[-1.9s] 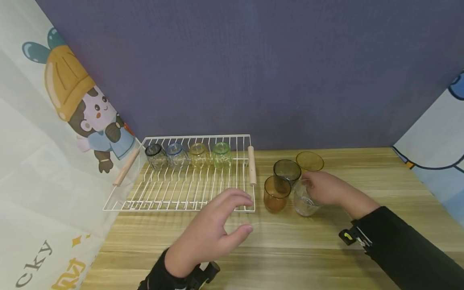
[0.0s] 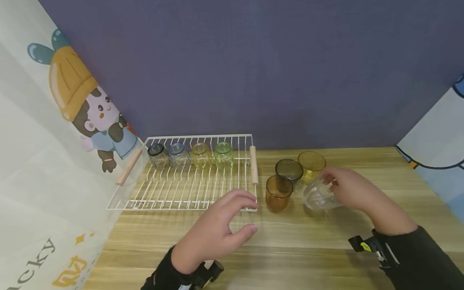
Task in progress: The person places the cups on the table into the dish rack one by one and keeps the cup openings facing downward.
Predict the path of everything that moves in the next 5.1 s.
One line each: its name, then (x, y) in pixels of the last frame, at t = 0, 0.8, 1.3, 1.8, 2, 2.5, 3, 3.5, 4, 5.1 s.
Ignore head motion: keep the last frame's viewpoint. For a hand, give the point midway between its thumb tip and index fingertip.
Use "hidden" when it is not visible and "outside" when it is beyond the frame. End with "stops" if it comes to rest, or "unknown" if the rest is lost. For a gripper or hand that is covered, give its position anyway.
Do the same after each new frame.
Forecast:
large clear glass cup: (320, 195) (320, 195) (292, 197) (269, 205) (271, 204) (271, 205) (265, 210) (262, 213) (263, 215) (243, 202)
left hand: (259, 219) (258, 217) (256, 213) (254, 206) (255, 205) (259, 206) (264, 210) (267, 213) (267, 215) (244, 201)
right hand: (329, 183) (334, 180) (303, 182) (281, 192) (283, 193) (281, 196) (281, 203) (272, 199) stops

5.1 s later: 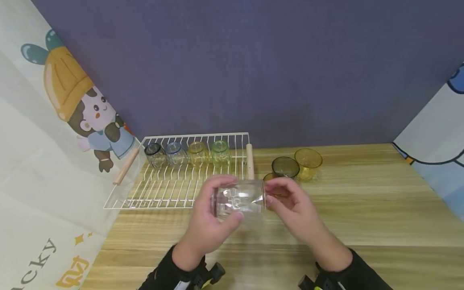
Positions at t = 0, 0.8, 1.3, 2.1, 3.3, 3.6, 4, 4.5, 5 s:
large clear glass cup: (239, 199) (218, 196) (171, 183) (151, 168) (147, 188) (146, 188) (147, 188) (136, 185) (136, 185)
left hand: (241, 199) (217, 193) (172, 180) (151, 170) (147, 183) (147, 182) (147, 181) (144, 174) (147, 169)
right hand: (269, 194) (261, 210) (260, 211) (260, 212) (261, 213) (260, 213) (261, 212) (269, 204) (274, 199)

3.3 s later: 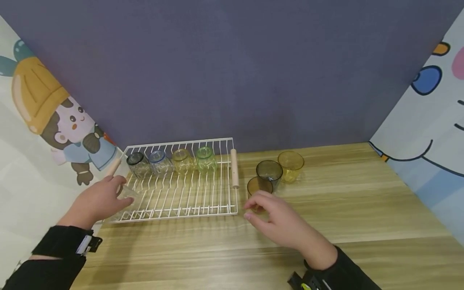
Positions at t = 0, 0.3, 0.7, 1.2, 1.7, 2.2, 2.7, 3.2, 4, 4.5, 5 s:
large clear glass cup: (128, 198) (128, 198) (129, 198) (116, 196) stops
left hand: (130, 193) (130, 192) (130, 191) (126, 184) (129, 179) (179, 198) (197, 205) (215, 218) (217, 222) (222, 223) (228, 229)
right hand: (246, 216) (246, 216) (246, 215) (254, 207) (259, 201) (268, 191) (281, 189) (301, 175) (296, 153) (288, 156) (284, 158)

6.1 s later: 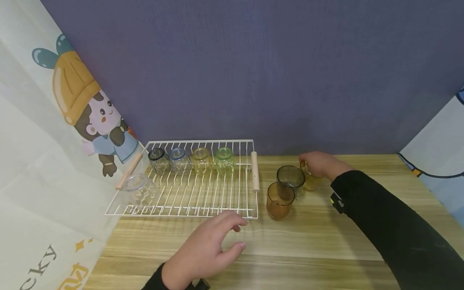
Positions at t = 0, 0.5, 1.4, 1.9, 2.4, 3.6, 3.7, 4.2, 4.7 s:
large yellow glass cup: (311, 174) (315, 172) (328, 160) (328, 161) (321, 170) (273, 208) (269, 209) (255, 221) (249, 227)
left hand: (248, 236) (248, 237) (247, 238) (246, 238) (245, 238) (243, 226) (240, 222) (241, 218) (249, 227)
right hand: (309, 167) (314, 165) (335, 148) (338, 150) (334, 156) (281, 194) (275, 198) (266, 212) (258, 214)

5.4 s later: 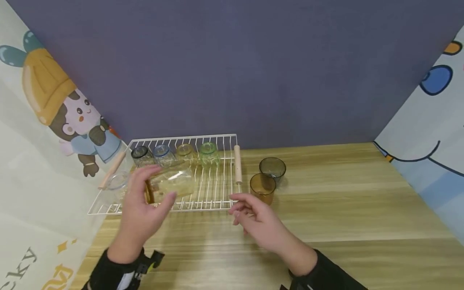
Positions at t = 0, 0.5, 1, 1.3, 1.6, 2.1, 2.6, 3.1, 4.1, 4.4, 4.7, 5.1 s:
large yellow glass cup: (170, 184) (154, 176) (154, 190) (153, 190) (154, 191) (154, 191) (144, 188) stops
left hand: (169, 182) (154, 176) (157, 184) (157, 186) (157, 186) (158, 183) (160, 177) (183, 176) (201, 200) (200, 201) (202, 202) (203, 203)
right hand: (232, 208) (231, 225) (234, 222) (235, 221) (235, 221) (235, 222) (235, 221) (235, 221) (265, 186) (272, 173) (275, 168) (277, 162)

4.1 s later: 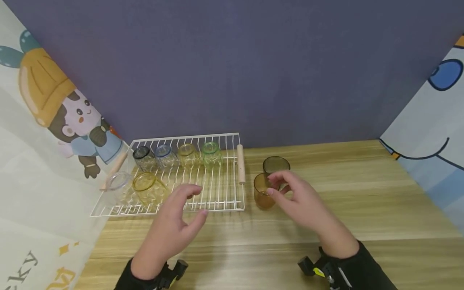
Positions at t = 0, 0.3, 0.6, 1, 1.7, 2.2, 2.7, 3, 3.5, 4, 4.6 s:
large smoky gray glass cup: (276, 168) (276, 168) (276, 168) (276, 168) (276, 168) (276, 168) (275, 170) (275, 170) (280, 169) (294, 163) (292, 160)
left hand: (205, 201) (204, 202) (206, 204) (207, 205) (210, 210) (213, 213) (215, 212) (216, 213) (217, 213) stops
right hand: (270, 187) (277, 173) (279, 168) (282, 161) (278, 157) (274, 160) (273, 161) (274, 162) (281, 160) (299, 154) (304, 151)

